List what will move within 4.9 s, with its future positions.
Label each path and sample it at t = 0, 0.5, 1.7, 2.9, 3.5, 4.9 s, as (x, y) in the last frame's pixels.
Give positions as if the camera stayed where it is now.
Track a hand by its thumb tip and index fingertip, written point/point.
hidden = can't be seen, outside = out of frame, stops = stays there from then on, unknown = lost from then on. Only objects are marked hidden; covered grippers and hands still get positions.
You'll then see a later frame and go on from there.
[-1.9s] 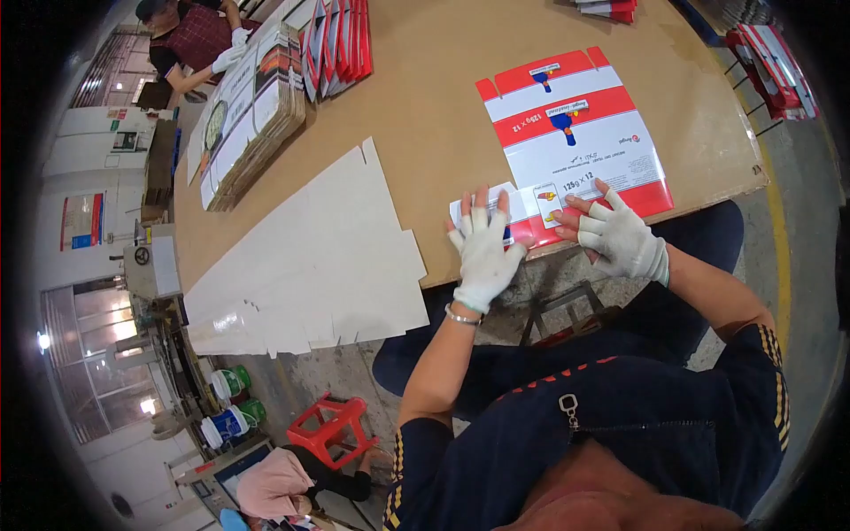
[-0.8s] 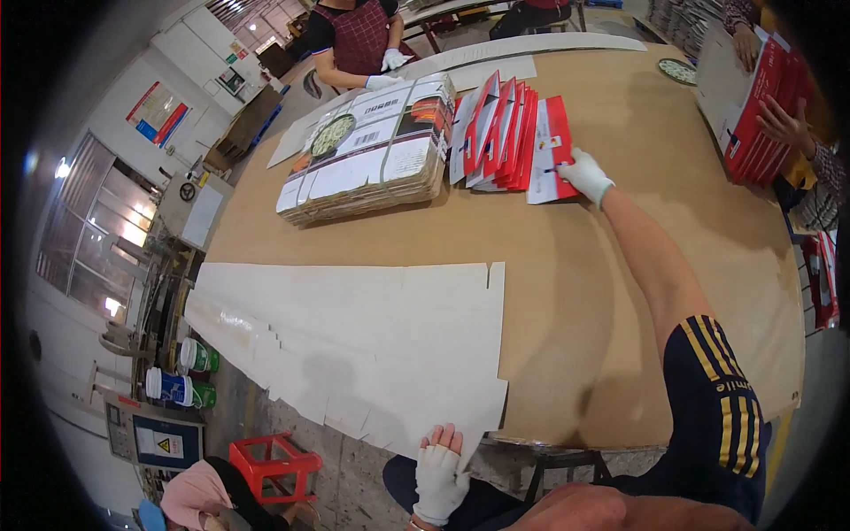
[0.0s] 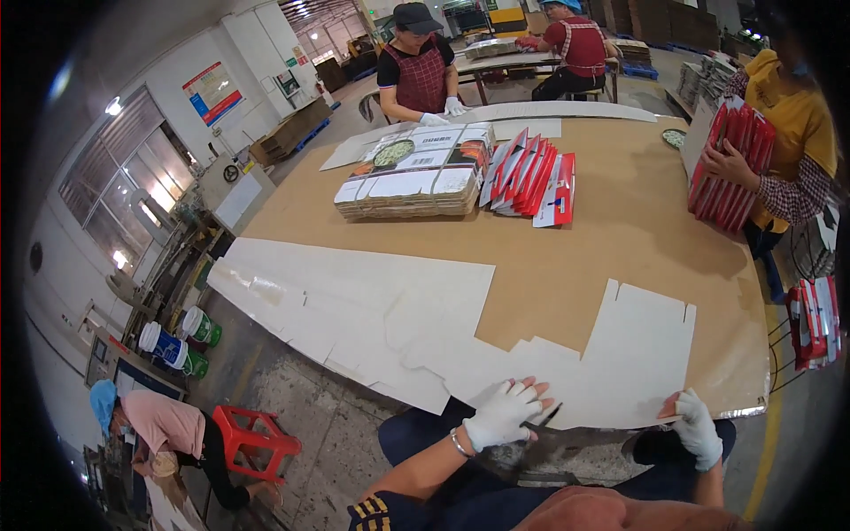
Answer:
red and white printed carton: (618, 369) (628, 374) (656, 332) (627, 342) (629, 345) (639, 339)
left hand: (533, 432)/(549, 397) (571, 403)/(575, 385) (620, 451)/(630, 407) (567, 419)/(564, 368) (520, 376)/(495, 352) (579, 387)/(570, 343)
right hand: (673, 426)/(663, 419) (677, 437)/(685, 416) (661, 399)/(668, 374) (609, 424)/(612, 384) (605, 426)/(613, 384) (614, 424)/(604, 405)

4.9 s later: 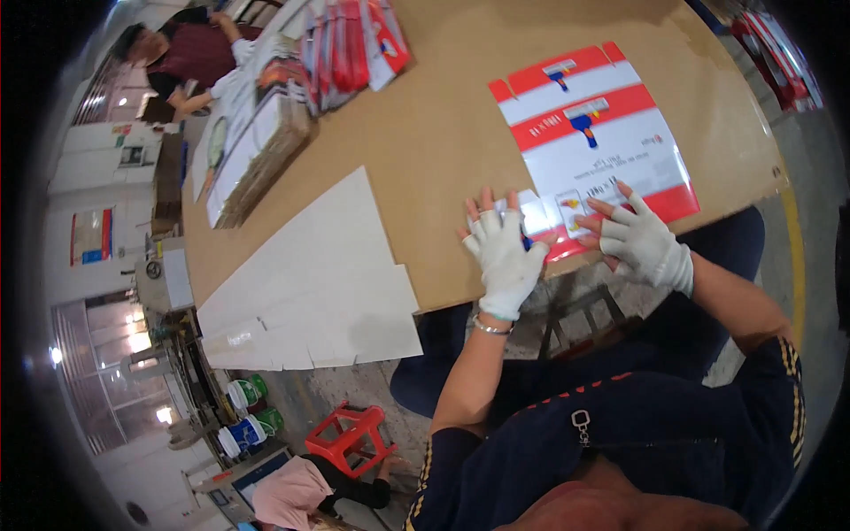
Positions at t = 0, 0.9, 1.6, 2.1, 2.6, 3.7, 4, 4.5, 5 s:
red and white printed carton: (591, 153) (463, 14) (408, 31) stops
red and white printed carton: hidden (367, 269) (460, 242) (590, 208) (586, 181) (553, 162) (551, 177) (568, 174) (574, 166)
left hand: (550, 237)/(509, 193) (452, 343)/(407, 326) (530, 348)/(503, 313) (522, 306)/(525, 281) (578, 260)/(574, 233) (626, 295)/(609, 242) (523, 323)/(512, 288) (490, 306)/(494, 298) (513, 274)/(495, 242)
right hand: (615, 261)/(592, 245) (512, 20)/(512, 9) (543, 302)/(527, 304) (692, 252)/(688, 245) (677, 229)/(694, 180) (627, 203)/(611, 177) (641, 205)/(621, 181) (660, 197)/(640, 170) (656, 232)/(642, 179)

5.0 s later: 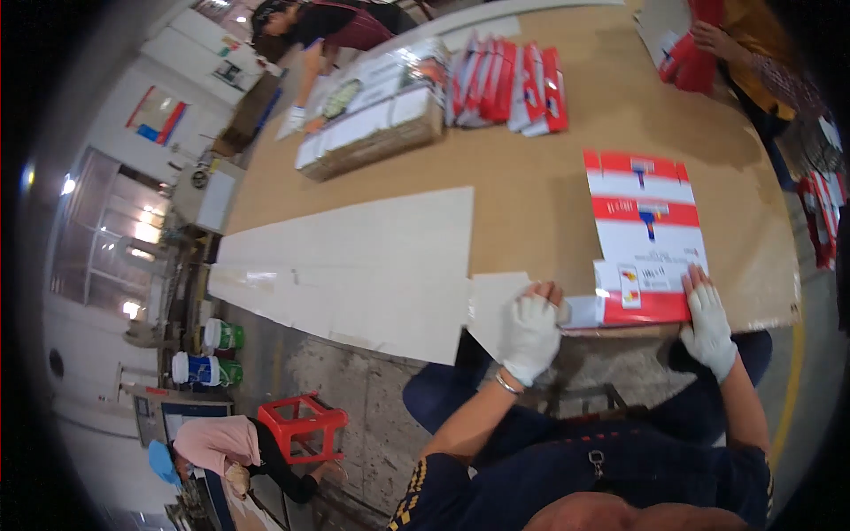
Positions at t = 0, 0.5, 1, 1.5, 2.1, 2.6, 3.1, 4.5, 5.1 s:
red and white printed carton: (640, 250) (642, 255) (656, 254) (656, 255) (656, 255) (658, 252) (661, 250) (579, 114) (576, 114)
red and white printed carton: hidden hidden hidden hidden hidden hidden hidden (419, 266) (625, 285)
left hand: (559, 321)/(556, 289) (588, 330)/(577, 275) (525, 335)/(531, 300) (521, 298)/(471, 270) (562, 294)/(558, 258) (589, 315)/(596, 273) (599, 316)/(598, 276) (434, 350)/(432, 334) (531, 343)/(538, 311)
right hand: (683, 326)/(687, 277) (604, 353)/(597, 297) (614, 345)/(612, 290) (614, 347)/(613, 289) (634, 322)/(619, 299) (630, 323)/(619, 299) (629, 343)/(621, 309) (595, 127)/(607, 114) (689, 341)/(682, 336)

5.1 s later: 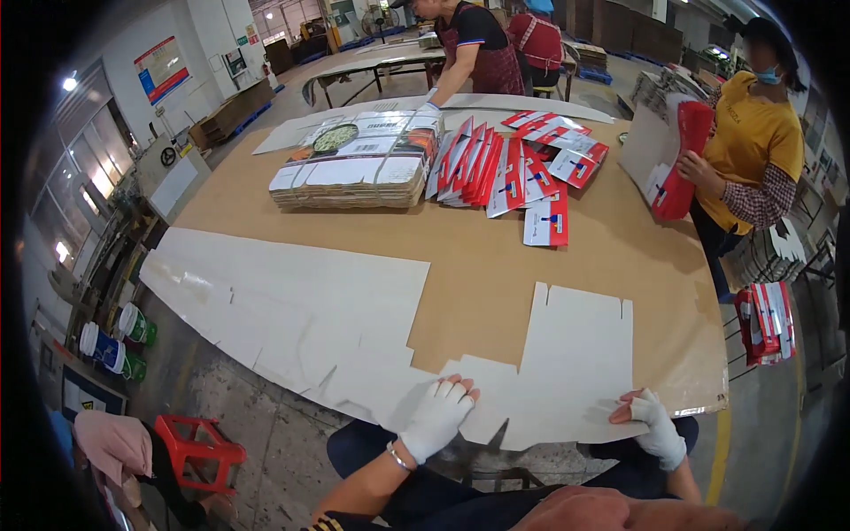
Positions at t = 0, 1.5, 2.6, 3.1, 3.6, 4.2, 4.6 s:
red and white printed carton: (564, 376) (659, 363) (600, 333) (585, 358) (585, 360) (587, 354) (587, 354)
right hand: (621, 426)/(615, 422) (637, 409)/(642, 399) (611, 411)/(611, 376) (554, 438)/(551, 405) (551, 436)/(549, 407) (567, 419)/(549, 399) (563, 426)/(546, 405)

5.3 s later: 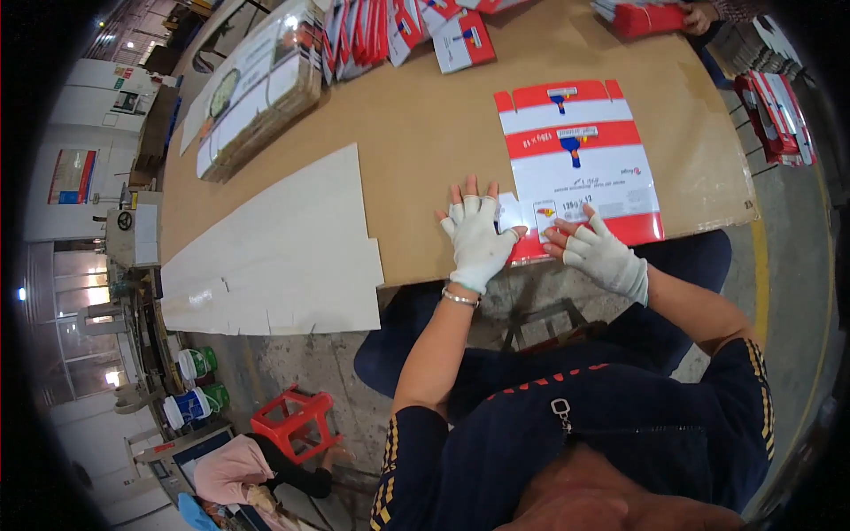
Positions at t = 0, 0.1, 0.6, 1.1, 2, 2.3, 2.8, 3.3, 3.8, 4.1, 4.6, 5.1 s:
red and white printed carton: (574, 173) (567, 178) (593, 141) (513, 47) (507, 42) stops
red and white printed carton: hidden hidden hidden (311, 249) (552, 211) (579, 205) (579, 176) (661, 197) (573, 167) (579, 156) (567, 173) (565, 177)
left hand: (519, 229)/(488, 187) (516, 214)/(482, 174) (535, 282)/(514, 234) (386, 313)/(362, 293) (459, 296)/(462, 266) (493, 258)/(485, 243) (552, 239)/(553, 211) (600, 281)/(601, 221) (497, 295)/(499, 255) (470, 277)/(477, 262) (509, 271)/(479, 214) (435, 258)/(385, 249)
right hand: (574, 262)/(547, 246) (576, 271)/(553, 255) (652, 223)/(654, 209) (530, 48)/(537, 49) (653, 256)/(638, 251) (661, 261)/(660, 247) (658, 238)/(693, 216) (638, 246)/(632, 249) (640, 220)/(628, 192) (651, 215)/(637, 184) (573, 269)/(556, 234) (571, 272)/(554, 236)

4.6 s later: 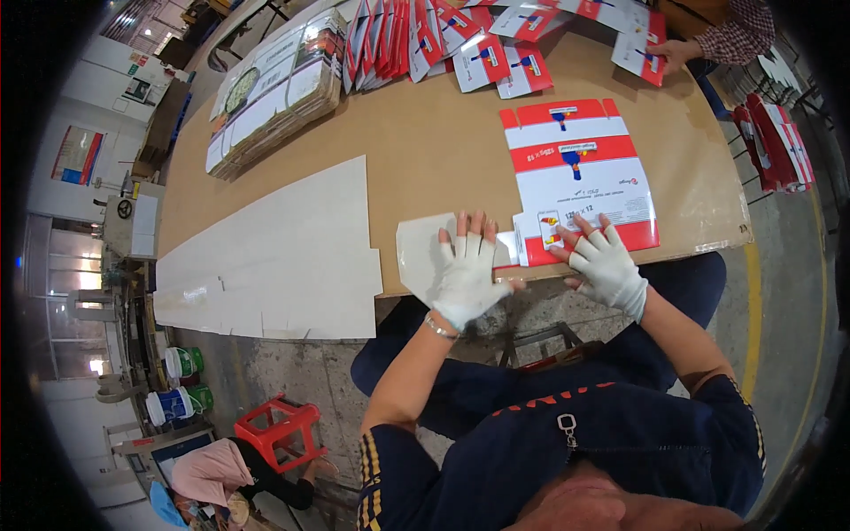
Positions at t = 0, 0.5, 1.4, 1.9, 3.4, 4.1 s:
red and white printed carton: (574, 189) (572, 192) (580, 187) (579, 192) (535, 40) (535, 40)
red and white printed carton: hidden hidden hidden hidden (539, 227) (578, 203)
left hand: (512, 281)/(487, 223) (441, 264)/(390, 253) (519, 266)/(512, 224) (532, 211)/(498, 181) (483, 323)/(476, 272) (524, 274)/(529, 256)
right hand: (574, 282)/(560, 248) (572, 286)/(558, 249) (578, 271)/(553, 250) (586, 309)/(580, 282) (628, 273)/(618, 267) (642, 275)/(653, 244)

